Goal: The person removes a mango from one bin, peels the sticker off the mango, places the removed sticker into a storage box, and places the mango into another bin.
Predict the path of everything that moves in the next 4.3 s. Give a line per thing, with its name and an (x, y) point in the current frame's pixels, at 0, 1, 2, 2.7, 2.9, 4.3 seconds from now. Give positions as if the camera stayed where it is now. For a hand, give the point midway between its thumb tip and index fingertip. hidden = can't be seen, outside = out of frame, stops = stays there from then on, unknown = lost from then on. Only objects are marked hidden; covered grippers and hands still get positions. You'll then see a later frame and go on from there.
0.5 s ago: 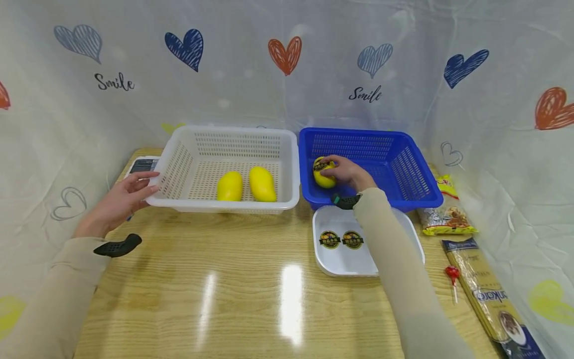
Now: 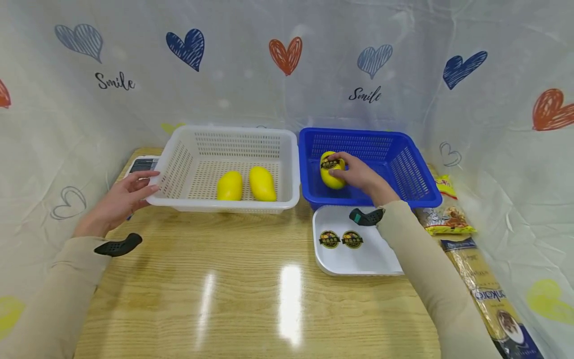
yellow mango: (333, 171) (273, 283) (271, 259) stops
round black and gold sticker: (330, 163) (271, 275) (272, 252) stops
left hand: (155, 180) (155, 180) (143, 169) (255, 251) (261, 253) (270, 253)
right hand: (327, 166) (269, 279) (269, 258) (278, 257) (275, 252) (270, 251)

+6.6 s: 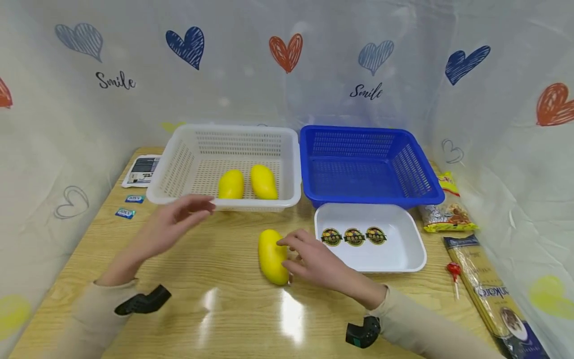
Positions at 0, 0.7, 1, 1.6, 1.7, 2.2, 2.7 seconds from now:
yellow mango: (274, 257) (268, 258) (268, 258) (252, 242) (242, 224) (208, 175) (205, 183)
left hand: (209, 208) (153, 169) (155, 173) stops
right hand: (278, 254) (260, 261) (260, 260) (245, 241) (235, 222) (197, 168) (195, 177)

